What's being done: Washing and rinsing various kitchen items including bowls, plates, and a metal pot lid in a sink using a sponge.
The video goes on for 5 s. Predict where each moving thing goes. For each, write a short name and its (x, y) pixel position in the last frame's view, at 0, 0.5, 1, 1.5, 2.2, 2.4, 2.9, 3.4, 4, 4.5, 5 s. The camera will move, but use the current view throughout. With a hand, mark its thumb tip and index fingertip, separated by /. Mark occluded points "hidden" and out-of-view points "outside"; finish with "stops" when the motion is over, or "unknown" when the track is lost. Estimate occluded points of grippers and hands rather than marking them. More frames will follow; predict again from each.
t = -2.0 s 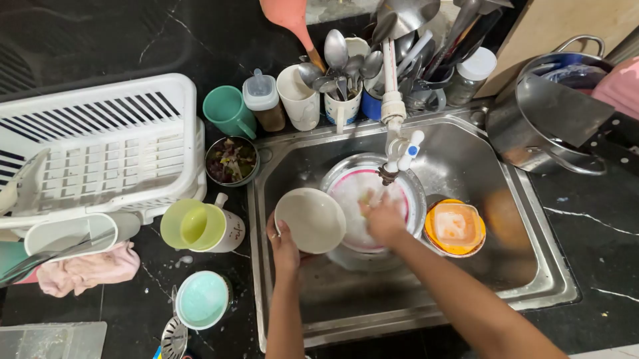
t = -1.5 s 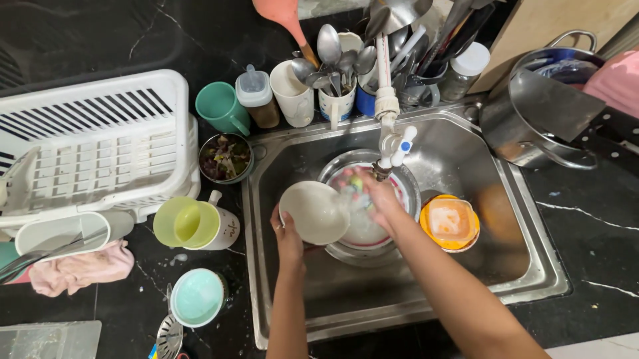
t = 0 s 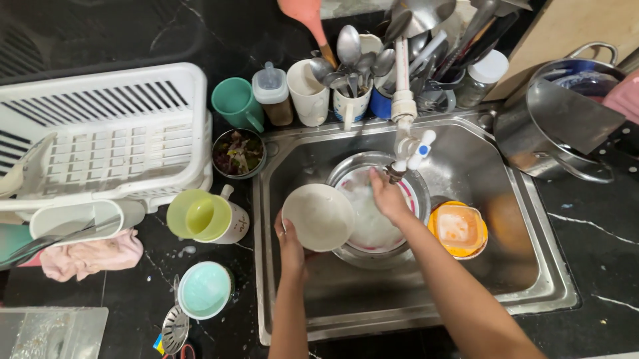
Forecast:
cream bowl with blue stripes: (318, 217) (334, 229) (322, 241) (284, 271) (305, 273) (351, 242) (381, 208) (347, 216) (339, 224) (319, 217) (331, 219)
yellow-green sponge: hidden (328, 180) (168, 317) (218, 286) (285, 245) (358, 237) (361, 208) (361, 212) (359, 200) (358, 189) (344, 185)
left hand: (285, 216)/(284, 208) (340, 253)/(346, 242) (316, 272)/(314, 265) (260, 303)/(262, 291) (278, 274)/(280, 258) (326, 243)/(327, 232) (351, 204)/(342, 199) (322, 213)/(323, 206) (312, 199)/(317, 205) (281, 213)/(301, 212) (298, 212)/(312, 240)
right hand: (372, 169)/(370, 172) (311, 183)/(320, 179) (183, 340)/(169, 311) (223, 305)/(218, 303) (285, 261)/(294, 233) (362, 252)/(363, 227) (368, 228)/(362, 216) (364, 221)/(357, 218) (333, 236)/(332, 206) (346, 187)/(353, 190) (344, 179)/(324, 177)

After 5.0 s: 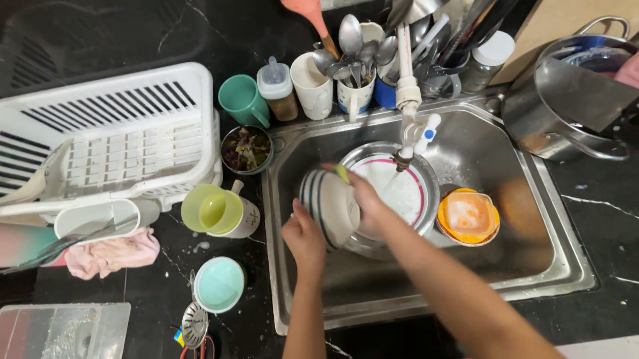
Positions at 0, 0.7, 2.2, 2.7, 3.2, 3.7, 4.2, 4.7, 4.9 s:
cream bowl with blue stripes: (329, 207) (411, 235) hidden hidden hidden hidden hidden hidden hidden
yellow-green sponge: (341, 174) hidden hidden (508, 241) (405, 175) (409, 170) (435, 166) (368, 184) (336, 203)
white bowl with pink rim: (387, 193) (387, 193) (387, 193) (387, 193) (376, 195) (383, 196) (393, 199) (364, 202) (361, 192)
stack of small bowls with orange top: (467, 216) (467, 216) (487, 203) (474, 212) (469, 208) stops
left hand: (297, 202)/(312, 229) (427, 280)/(409, 281) (467, 218)/(455, 217) (462, 224)/(452, 235) (357, 218)/(341, 210) (379, 222)/(360, 216) (355, 205)/(375, 201) (327, 202)/(328, 195) (324, 195)/(323, 186)
right hand: (340, 167)/(321, 166) (437, 233)/(427, 223) (491, 241)/(517, 228) (489, 242)/(482, 241) (415, 185)/(419, 165) (424, 182)/(418, 165) (429, 180)/(450, 163) (373, 198)/(368, 181) (343, 209)/(332, 194)

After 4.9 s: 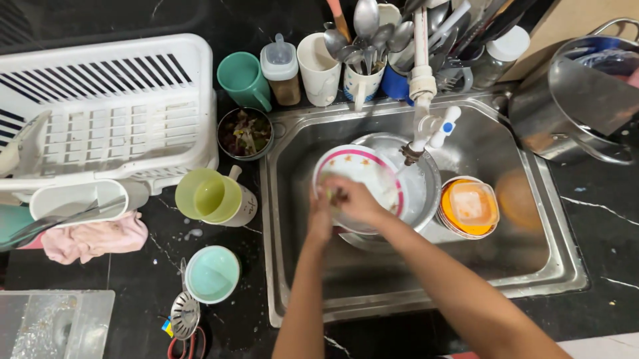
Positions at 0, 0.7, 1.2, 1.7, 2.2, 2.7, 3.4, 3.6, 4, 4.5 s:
yellow-green sponge: (332, 195) (340, 190) (346, 186) (367, 181) (386, 176) (371, 175) (347, 174) (353, 207) hidden hidden
white bowl with pink rim: (359, 185) (333, 181) (321, 179) (330, 186) (342, 194) (333, 201) (311, 197) (303, 187) (344, 196) (336, 230)
left hand: (321, 186)/(319, 176) (293, 180)/(288, 166) (289, 180)/(280, 162) (298, 194)/(280, 195) (309, 186)/(326, 209) (317, 191)/(324, 217) (276, 186)/(296, 195) (254, 193)/(276, 181) (319, 172)/(327, 196) (296, 178)/(307, 183)
right hand: (339, 202)/(329, 186) (352, 209)/(344, 199) (336, 210)/(343, 197) (361, 177)/(355, 175) (374, 176)/(376, 177) (325, 159)/(314, 135) (334, 147)/(316, 141) (353, 186)/(348, 160) (338, 161)/(327, 137) (316, 200)/(304, 175)

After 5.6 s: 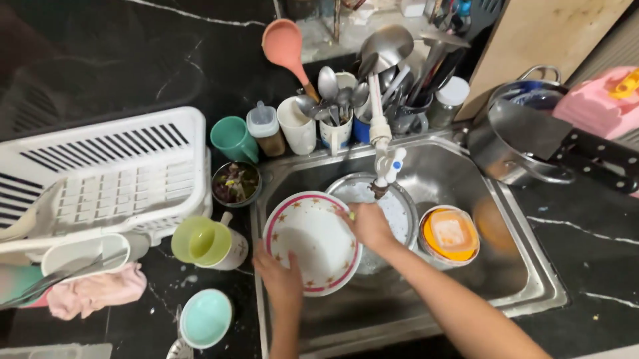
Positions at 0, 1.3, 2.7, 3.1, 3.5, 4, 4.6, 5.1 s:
yellow-green sponge: (352, 214) (302, 226) (447, 222) (492, 241) (479, 231) (410, 189) (392, 203) (379, 213)
white bowl with pink rim: (312, 243) (329, 232) (337, 228) (424, 278) (430, 261) (369, 221) (335, 213) (331, 223)
round steel dish: (377, 214) (377, 214) (377, 214) (377, 214) (377, 214) (377, 214) (364, 233) (306, 229)
left hand: (288, 250)/(261, 240) (288, 232)/(285, 216) (326, 268)/(328, 227) (385, 294)/(362, 268) (380, 272)/(365, 262) (335, 243)/(320, 236) (306, 234)/(300, 229) (304, 242)/(290, 237)
right hand: (337, 213)/(347, 215) (309, 243)/(301, 229) (445, 232)/(445, 219) (484, 246)/(497, 239) (466, 231)/(470, 233) (423, 176)/(425, 184) (390, 203)/(381, 206) (387, 204)/(385, 205)

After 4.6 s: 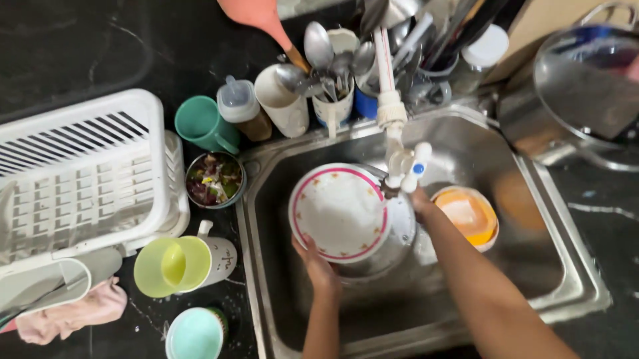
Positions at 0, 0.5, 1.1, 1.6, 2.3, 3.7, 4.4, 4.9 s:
yellow-green sponge: (401, 181) (386, 194) (485, 231) (488, 214) (486, 178) (408, 174) (378, 210) (355, 243)
white bowl with pink rim: (339, 212) (336, 229) (449, 247) (438, 232) (435, 228) (443, 208) stops
stack of small bowls with orange top: (465, 217) (465, 217) (457, 205) (461, 192) (439, 198) (438, 180) stops
round steel dish: (374, 231) (306, 226) (332, 225) (332, 225) (332, 225) (336, 217) (333, 223) (329, 218)
left hand: (307, 236)/(298, 227) (305, 250)/(288, 241) (437, 263)/(410, 239) (415, 233)/(393, 232) (410, 225)/(391, 217) (348, 225)/(340, 214) (305, 249)/(303, 260) (305, 246)/(308, 243)
right hand: (399, 182)/(388, 185) (396, 184)/(393, 184) (454, 232)/(453, 222) (456, 218)/(456, 205) (447, 186)/(443, 173) (410, 181)/(404, 164) (366, 210)/(370, 200) (336, 249)/(347, 227)

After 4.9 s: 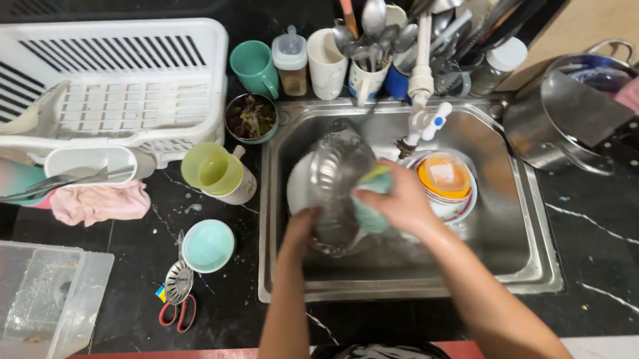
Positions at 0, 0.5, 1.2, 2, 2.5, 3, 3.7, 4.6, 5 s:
yellow-green sponge: (373, 197) (399, 182) (351, 179) (340, 214) (322, 211) (341, 206) (366, 199) (345, 214) hidden
round steel dish: (341, 192) (375, 198) (389, 191) (340, 177) (330, 184) (357, 191) (324, 189) (317, 184) (312, 191)
left hand: (316, 210)/(319, 210) (341, 203)/(340, 200) (348, 192)/(342, 185) (310, 185)/(297, 176) (294, 179)/(282, 175) (304, 192)/(298, 200) (280, 180)/(301, 191) (269, 191)/(289, 183) (262, 175)/(278, 207)
right hand: (357, 198)/(369, 183) (403, 199)/(407, 181) (355, 189)/(352, 175) (353, 218)/(342, 211) (326, 235)/(328, 211) (419, 182)/(397, 184) (370, 194)/(366, 178) (340, 218)/(338, 192) (359, 143)/(351, 153)

